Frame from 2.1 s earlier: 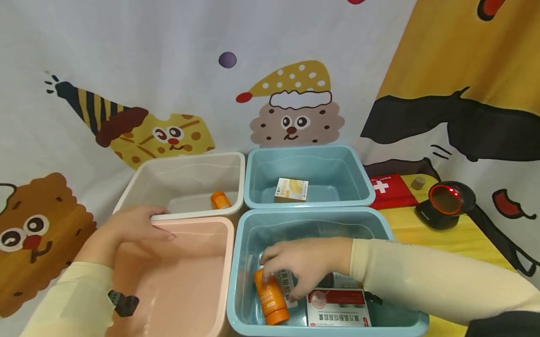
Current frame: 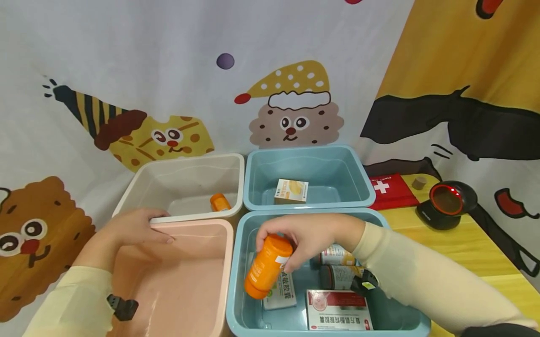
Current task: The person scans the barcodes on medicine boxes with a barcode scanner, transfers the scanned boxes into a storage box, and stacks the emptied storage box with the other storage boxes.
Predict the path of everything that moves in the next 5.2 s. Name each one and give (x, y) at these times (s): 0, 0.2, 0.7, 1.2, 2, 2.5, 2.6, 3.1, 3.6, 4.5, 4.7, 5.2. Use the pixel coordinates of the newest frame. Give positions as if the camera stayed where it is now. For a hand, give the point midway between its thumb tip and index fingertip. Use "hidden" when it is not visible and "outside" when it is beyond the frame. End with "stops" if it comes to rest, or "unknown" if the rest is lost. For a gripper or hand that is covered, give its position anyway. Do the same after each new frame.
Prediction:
orange medicine bottle: (268, 267) (270, 266) (276, 235) (336, 186) (462, 166) (440, 194) (439, 199) (433, 212) (436, 206) (409, 202) (412, 199) (403, 199)
right hand: (274, 264) (274, 260) (283, 233) (346, 191) (459, 167) (442, 194) (441, 200) (436, 212) (441, 211) (412, 207) stops

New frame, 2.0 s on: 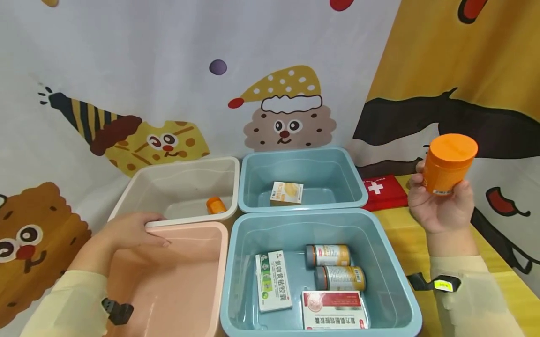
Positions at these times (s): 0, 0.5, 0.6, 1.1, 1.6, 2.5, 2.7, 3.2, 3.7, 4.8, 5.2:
orange medicine bottle: (447, 165) (430, 193) (429, 198) (424, 211) (428, 206) (401, 202) (404, 198) (396, 199) (413, 196) (408, 197) (417, 196)
right hand: (445, 166) (432, 193) (431, 199) (427, 211) (433, 210) (404, 207) (407, 207) (407, 206) (417, 204) (413, 205) (420, 205)

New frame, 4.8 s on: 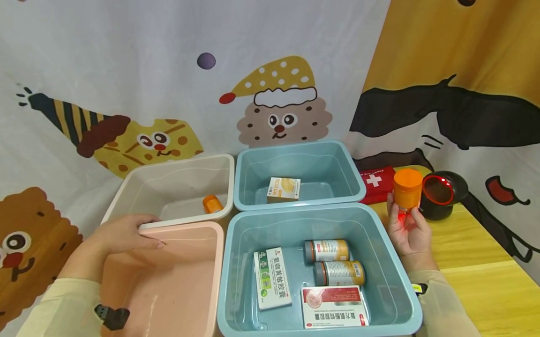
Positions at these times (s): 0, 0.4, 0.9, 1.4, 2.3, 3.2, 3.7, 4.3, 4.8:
orange medicine bottle: (408, 190) (416, 189) (425, 187) (424, 186) (423, 186) (420, 186) (424, 188) (408, 188) (403, 189)
right hand: (413, 198) (420, 198) (423, 197) (422, 196) (423, 199) (419, 197) (420, 197) (409, 197) (406, 198)

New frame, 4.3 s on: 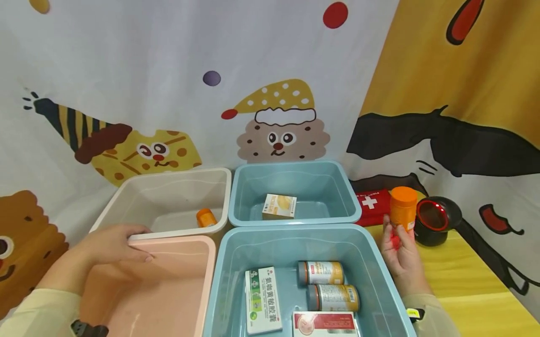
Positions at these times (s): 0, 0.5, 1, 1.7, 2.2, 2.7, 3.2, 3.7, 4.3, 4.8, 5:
orange medicine bottle: (403, 210) (398, 210) (415, 205) (423, 205) (414, 207) (407, 215) (406, 221) (396, 220) (398, 218) (409, 214) (415, 212)
right hand: (404, 218) (401, 219) (414, 217) (421, 215) (412, 215) (408, 225) (405, 231) (404, 227) (410, 228) (416, 223) (420, 221)

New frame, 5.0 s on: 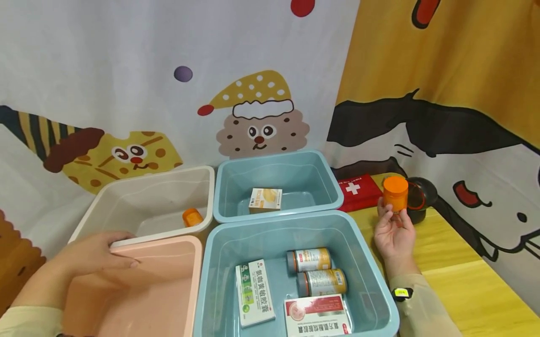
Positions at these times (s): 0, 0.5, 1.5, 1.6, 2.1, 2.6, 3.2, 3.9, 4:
orange medicine bottle: (395, 195) (399, 193) (386, 195) (384, 194) (381, 197) (388, 193) (392, 190) (389, 197) (389, 197)
right hand: (400, 203) (401, 201) (396, 202) (393, 203) (387, 207) (390, 201) (396, 200) (384, 205) (384, 203)

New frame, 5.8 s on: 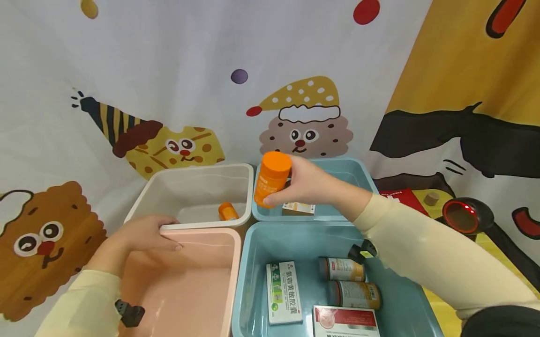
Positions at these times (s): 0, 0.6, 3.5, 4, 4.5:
orange medicine bottle: (272, 180) (232, 197) (238, 208) stops
right hand: (265, 189) (227, 204) unknown

